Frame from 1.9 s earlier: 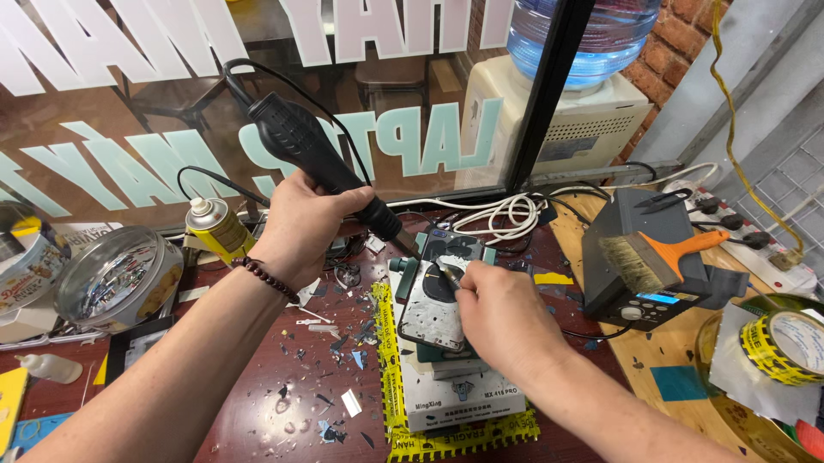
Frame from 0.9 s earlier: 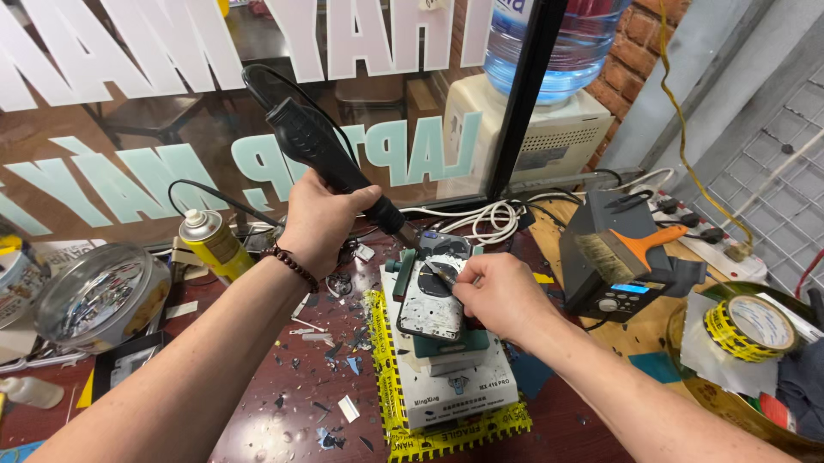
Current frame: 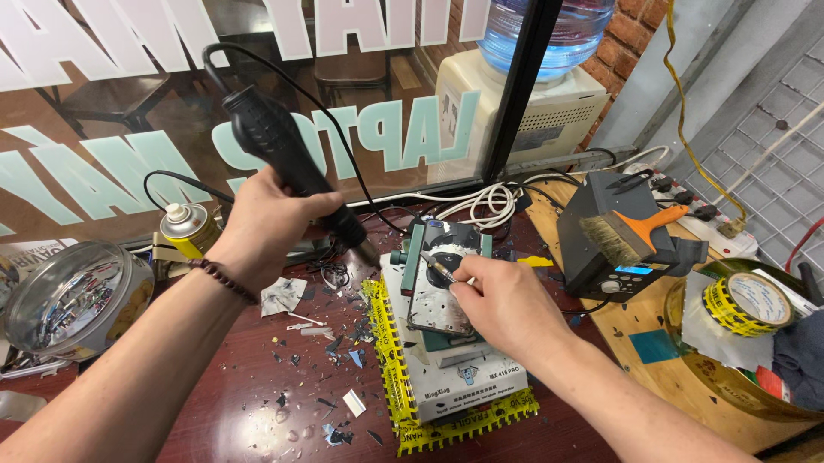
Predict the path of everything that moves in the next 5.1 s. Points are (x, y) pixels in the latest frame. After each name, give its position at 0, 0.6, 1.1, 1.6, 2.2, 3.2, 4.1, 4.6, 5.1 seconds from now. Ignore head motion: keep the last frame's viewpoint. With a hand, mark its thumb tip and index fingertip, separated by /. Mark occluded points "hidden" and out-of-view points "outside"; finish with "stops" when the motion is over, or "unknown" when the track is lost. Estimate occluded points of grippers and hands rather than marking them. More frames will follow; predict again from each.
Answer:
black hot air gun: (296, 165) (270, 196) (324, 142) (362, 140) (355, 138) stops
silver craft knife: (444, 273) (455, 279) (457, 270) (454, 270) (458, 269) (462, 264) (464, 264) (458, 263) (454, 268)
left hand: (336, 199)/(322, 188) (306, 223)/(296, 214) (368, 175)/(354, 160) (400, 176)/(388, 160) (394, 173)/(379, 154) (390, 173)/(377, 161) stops
right hand: (461, 289)/(467, 290) (464, 291)/(470, 293) (468, 287)/(473, 294) (463, 281)/(467, 286) (470, 285)/(472, 288) (471, 279)/(471, 283) (470, 276)/(474, 281) (471, 273)/(476, 278) (470, 280)/(474, 287)

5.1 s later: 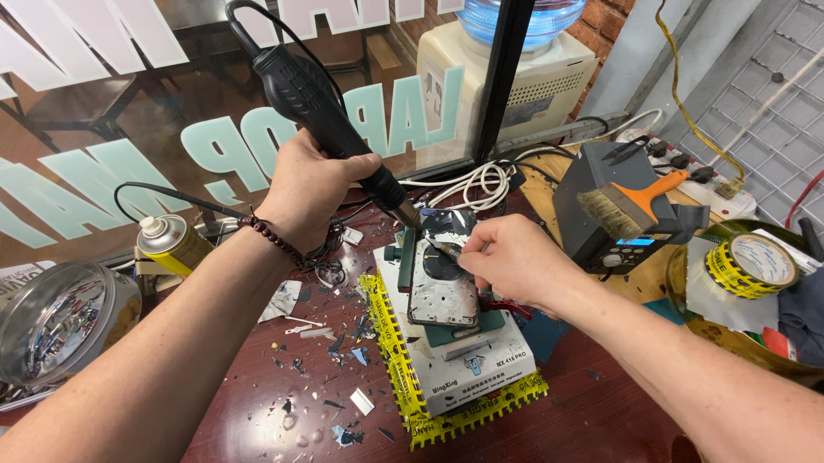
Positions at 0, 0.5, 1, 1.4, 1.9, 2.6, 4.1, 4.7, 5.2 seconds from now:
black hot air gun: (327, 125) (318, 123) (242, 191) (251, 207) (256, 211) (261, 226) (266, 230) (266, 249) (268, 258)
silver craft knife: (449, 252) (463, 238) (448, 255) (448, 246) (549, 244) (528, 248) (531, 258) (524, 244) (525, 248)
phone with stripped back glass: (443, 268) (443, 268) (443, 268) (443, 268) (443, 268) (443, 268) (455, 254) (453, 249) (457, 256)
left hand: (374, 157)/(359, 147) (366, 158)/(352, 146) (284, 211)/(269, 204) (294, 231)/(280, 222) (298, 238)/(286, 226) (300, 251)/(288, 238) (308, 255)/(297, 245) (307, 274)/(295, 257) (312, 277)/(297, 259)
right hand: (466, 263)/(471, 270) (468, 240)/(472, 246) (460, 258)/(464, 268) (454, 248)/(460, 258) (530, 262)/(537, 284) (510, 269)/(512, 272) (514, 263)/(512, 263) (499, 273)/(503, 278) (493, 273)/(504, 296)

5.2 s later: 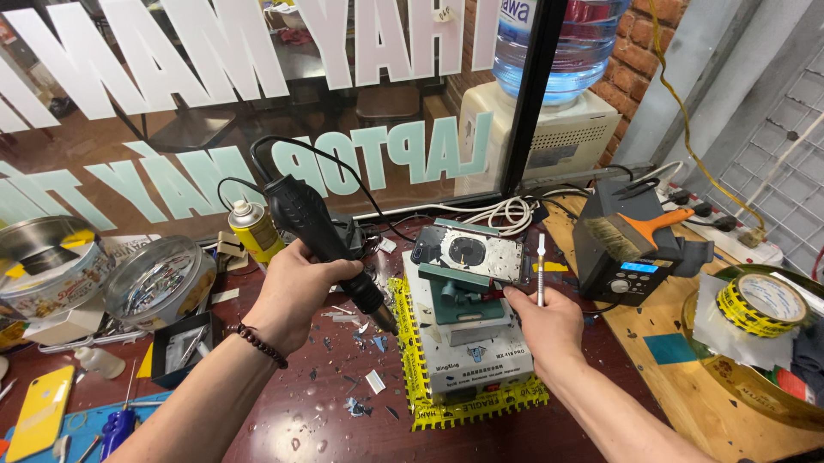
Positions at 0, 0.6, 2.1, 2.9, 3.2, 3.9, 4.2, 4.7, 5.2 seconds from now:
black hot air gun: (324, 244) (327, 220) (360, 186) (382, 175) (383, 173) (381, 173) (382, 174) (388, 176) (367, 176)
silver craft knife: (541, 273) (602, 284) (480, 287) (474, 283) (477, 281) (471, 288) stops
left hand: (355, 263)/(345, 250) (360, 248)/(348, 237) (392, 207)/(383, 200) (413, 204)/(401, 191) (413, 205)/(402, 191) (413, 204)/(401, 190) (413, 204)/(402, 192) (418, 205)/(406, 192) (402, 204)/(391, 193)
right hand: (510, 292)/(519, 315) (600, 305)/(583, 309) (497, 303)/(492, 293) (497, 289)/(489, 284) (497, 280)/(490, 278) (484, 302)/(485, 296) (481, 291)/(482, 286) (483, 302)/(482, 302) (482, 300)/(485, 297)

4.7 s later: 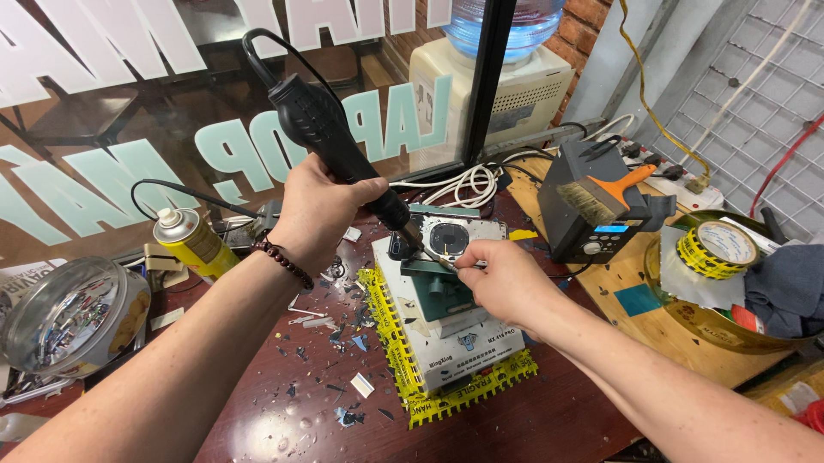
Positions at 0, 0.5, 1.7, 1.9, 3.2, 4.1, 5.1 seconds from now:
black hot air gun: (341, 152) (316, 155) (325, 155) stops
left hand: (380, 183)/(364, 169) (361, 183)/(346, 172) (368, 186)/(354, 174) stops
right hand: (459, 277)/(457, 276) (458, 276)/(461, 272) (453, 275)/(454, 277) (449, 279)/(452, 284) (464, 272)/(467, 273) (460, 259)/(461, 256) (463, 260)/(465, 260)

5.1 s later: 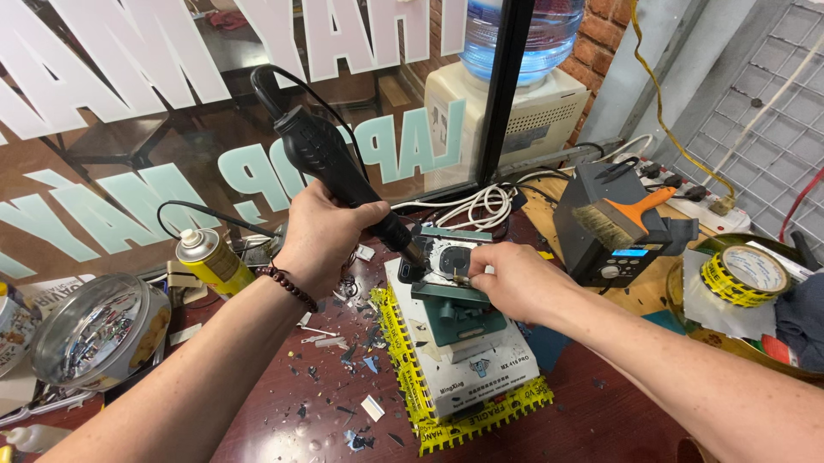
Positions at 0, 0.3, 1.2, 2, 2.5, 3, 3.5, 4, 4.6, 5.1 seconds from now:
black hot air gun: (345, 177) (342, 180) (341, 178) (319, 169) (330, 178) (335, 183) (337, 182) (326, 181) (279, 216) (332, 177)
left hand: (383, 207)/(370, 195) (380, 209)/(367, 198) (381, 206)/(366, 194) (363, 200)/(351, 192) (370, 206)/(359, 198) (374, 209)/(361, 199) (375, 207)/(363, 200) (366, 207)/(356, 196) (320, 239)/(309, 228) (372, 205)/(360, 197)
right hand: (477, 283)/(479, 283) (473, 285)/(478, 286) (475, 289)/(479, 285) (476, 297)/(472, 286) (477, 293)/(475, 288) (477, 280)/(472, 278) (476, 275)/(476, 272) (474, 272)/(482, 275) (472, 299)/(480, 295) (473, 296)/(479, 296)

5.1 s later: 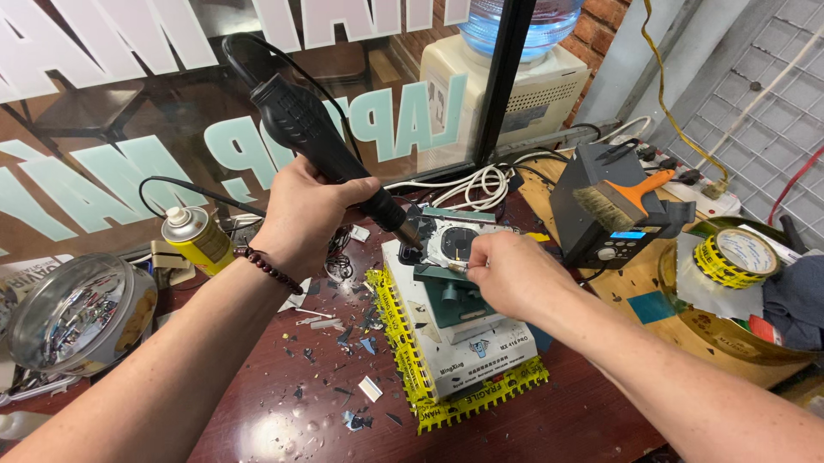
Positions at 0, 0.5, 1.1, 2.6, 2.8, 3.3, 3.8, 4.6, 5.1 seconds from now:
black hot air gun: (328, 152) (335, 154) (332, 154) (320, 164) (331, 162) (328, 157) (274, 208) (314, 216) (295, 234)
silver craft knife: (460, 265) (461, 265) (455, 265) (464, 263) (463, 267) (459, 264) (439, 283) (669, 173) (646, 141)
left hand: (371, 182)/(358, 174) (377, 188)/(361, 173) (377, 187)/(362, 174) (364, 191)/(352, 180) (374, 192)/(362, 181) (374, 192)/(359, 181) (314, 241)/(301, 227) (342, 251)/(332, 231) (324, 269)/(314, 250)
right hand: (473, 276)/(478, 277) (473, 272)/(479, 275) (466, 271)/(472, 271) (476, 267)/(485, 265) (473, 269)/(485, 271) (470, 266)/(480, 268) (454, 300)/(466, 291) (623, 181)/(656, 203) (607, 160)/(622, 168)

